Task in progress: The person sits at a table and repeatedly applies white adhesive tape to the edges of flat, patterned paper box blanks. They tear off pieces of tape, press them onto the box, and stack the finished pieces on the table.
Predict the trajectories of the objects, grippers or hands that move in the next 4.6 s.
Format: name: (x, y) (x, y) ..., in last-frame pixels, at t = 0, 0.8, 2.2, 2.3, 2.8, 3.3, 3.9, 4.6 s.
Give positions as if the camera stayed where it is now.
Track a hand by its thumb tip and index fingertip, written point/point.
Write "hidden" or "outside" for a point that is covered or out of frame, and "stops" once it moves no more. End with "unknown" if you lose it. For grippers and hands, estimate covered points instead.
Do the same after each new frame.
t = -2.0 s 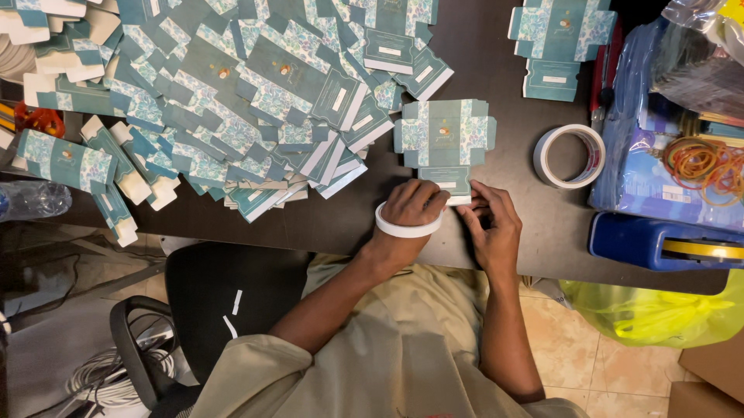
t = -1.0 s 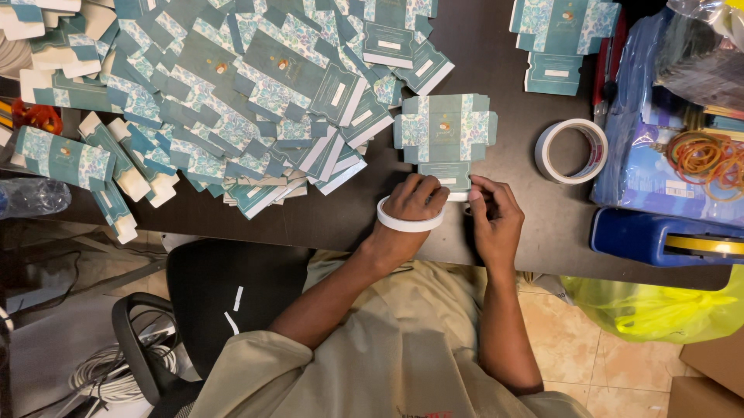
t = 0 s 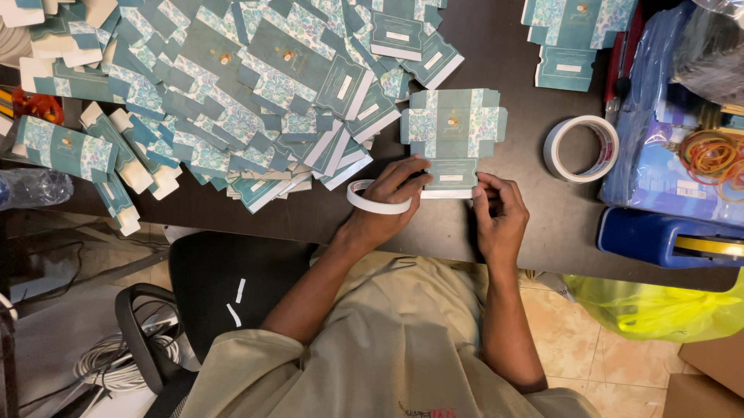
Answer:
thin white tape roll: (379, 197) (377, 197) (379, 202) (378, 202) (385, 205) (378, 215) (386, 222) (376, 216)
teal floral box blank: (452, 135) (453, 136) (451, 135) (450, 135) (452, 137) (453, 138) (466, 146) (461, 156)
left hand: (419, 186)/(431, 179) (417, 183)/(432, 179) (419, 186)/(430, 180) (416, 186)/(429, 180) (417, 192)/(435, 179) (408, 206)/(436, 178) (413, 214)/(443, 196) (433, 212)/(435, 200)
right hand: (478, 186)/(481, 174) (477, 187)/(480, 176) (430, 187)/(437, 165) (430, 186)/(438, 164) (428, 186)/(440, 165) (464, 190)/(486, 167) (482, 200)/(495, 183) (487, 200)/(484, 190)

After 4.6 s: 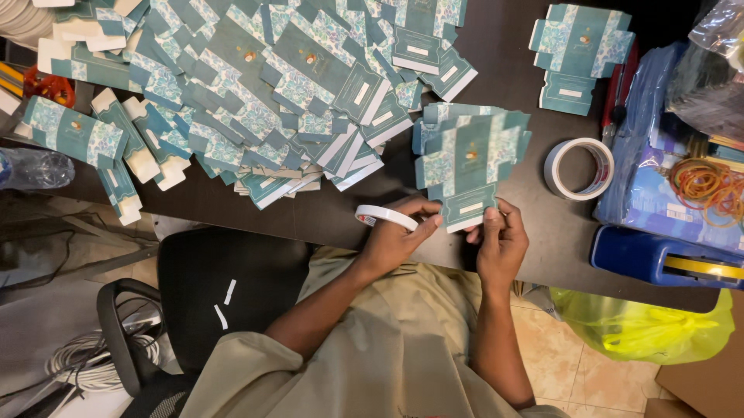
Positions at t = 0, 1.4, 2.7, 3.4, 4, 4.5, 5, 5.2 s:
thin white tape roll: (386, 218) (383, 210) (387, 219) (393, 210) (392, 208) (391, 218) (386, 199) (407, 160)
teal floral box blank: (471, 165) (375, 35) stops
teal floral box blank: (442, 121) (470, 157) (464, 146) (461, 145) (462, 150) (459, 160) (465, 162) (465, 163)
left hand: (442, 217)/(443, 206) (425, 214)/(432, 191) (433, 208)/(434, 175) (437, 207)/(432, 181) (431, 211)/(427, 183) (431, 224)/(429, 196) (444, 184)/(439, 156) (463, 153)/(448, 113)
right hand: (492, 210)/(489, 200) (494, 192)/(498, 177) (462, 209)/(488, 179) (466, 208)/(484, 186) (465, 214)/(480, 195) (467, 223)/(482, 204) (477, 224)/(487, 207) (476, 224)/(488, 207)

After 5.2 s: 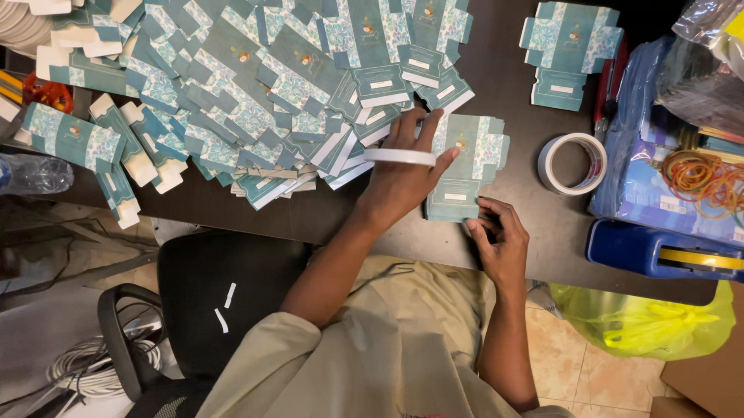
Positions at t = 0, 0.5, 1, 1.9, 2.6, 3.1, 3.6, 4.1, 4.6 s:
thin white tape roll: (400, 157) (409, 117) (389, 216) (389, 225) (389, 219) (386, 224) (388, 223) (388, 225) (405, 239)
teal floral box blank: (369, 38) (383, 29) (382, 35) stops
left hand: (455, 149)/(439, 109) (466, 117)/(451, 76) (432, 227)/(422, 194) (432, 224)/(425, 198) (426, 211)/(427, 187) (431, 222)/(429, 187) (440, 216)/(433, 190) (406, 211)/(439, 184) (441, 232)/(460, 222)
right hand: (470, 220)/(482, 203) (467, 219)/(478, 201) (464, 221)/(479, 201) (462, 222)/(476, 206) (460, 218)/(476, 202) (464, 217)/(478, 204) (466, 215)/(479, 203) (478, 227)/(479, 218) (437, 239)/(436, 228)

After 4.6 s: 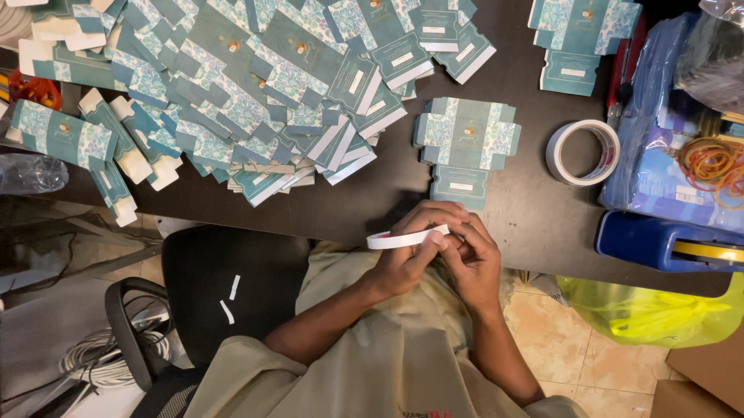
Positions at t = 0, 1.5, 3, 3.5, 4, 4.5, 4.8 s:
thin white tape roll: (407, 238) (390, 206) (430, 210) (432, 212) (431, 212) (398, 202) (398, 201)
left hand: (444, 233)/(464, 220) (434, 194)/(434, 186) (471, 204)/(468, 198) (469, 204)/(468, 200) (470, 203)/(468, 197) (444, 191)/(458, 182) (439, 191)/(458, 181)
right hand: (440, 236)/(440, 225) (538, 207)/(531, 179) (487, 208)/(494, 194) (486, 208)/(493, 194) (487, 197)/(492, 193) stops

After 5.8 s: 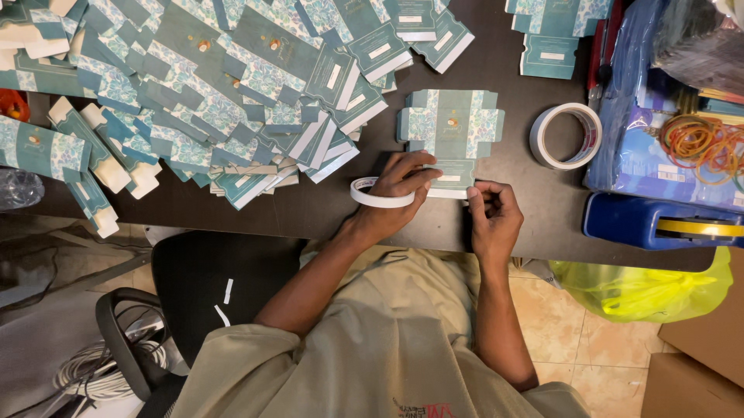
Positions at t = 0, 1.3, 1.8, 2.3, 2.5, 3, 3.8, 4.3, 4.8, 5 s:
thin white tape roll: (382, 193) (376, 196) (382, 195) (381, 201) (370, 201) (380, 218) (365, 234) (401, 225) (410, 213) (410, 209)
teal floral box blank: (452, 135) (450, 138) (451, 138) (453, 139) (447, 140) (456, 149) (336, 87) (256, 60) stops
teal floral box blank: hidden hidden hidden hidden hidden (398, 158) (398, 158) (398, 158) (461, 150) (462, 147)
left hand: (426, 181)/(441, 175) (413, 188)/(436, 180) (415, 190)/(435, 182) (406, 213)/(436, 183) (403, 201)/(428, 179) (409, 222)/(444, 206) (406, 237)/(421, 234) (433, 225)/(444, 203) (457, 201)/(456, 192) (453, 199)/(452, 192)
right hand: (474, 187)/(480, 185) (429, 189)/(454, 169) (424, 187)/(454, 166) (426, 189)/(453, 168) (454, 191)/(477, 173) (487, 199)/(491, 190) (434, 196)/(457, 147) (451, 220)/(446, 208) (498, 203)/(501, 190) (478, 207)/(488, 188)

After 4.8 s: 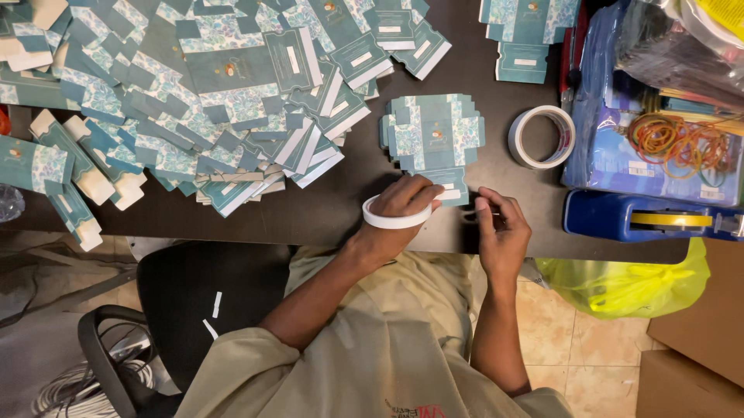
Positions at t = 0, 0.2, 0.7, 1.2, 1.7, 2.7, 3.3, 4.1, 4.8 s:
thin white tape roll: (396, 212) (397, 209) (395, 204) (405, 205) (411, 205) (374, 199) (370, 196) (372, 199) (366, 192)
teal floral box blank: (439, 144) (441, 142) (432, 136) (432, 136) (433, 136) (432, 136) (429, 136) (428, 135) (420, 137)
left hand: (442, 199)/(440, 191) (438, 198)/(437, 191) (433, 194)/(430, 187) (440, 196)/(438, 189) (439, 194)/(436, 193) (413, 189)/(425, 176) (408, 186)/(427, 175) (411, 187)/(426, 177) (400, 190)/(421, 178)
right hand: (482, 201)/(484, 188) (463, 205)/(471, 187) (458, 196)/(465, 179) (458, 196)/(464, 180) (457, 196)/(463, 180) (457, 187)/(461, 182) (457, 188)/(461, 184) (455, 188)/(461, 182) (410, 188)/(437, 168)

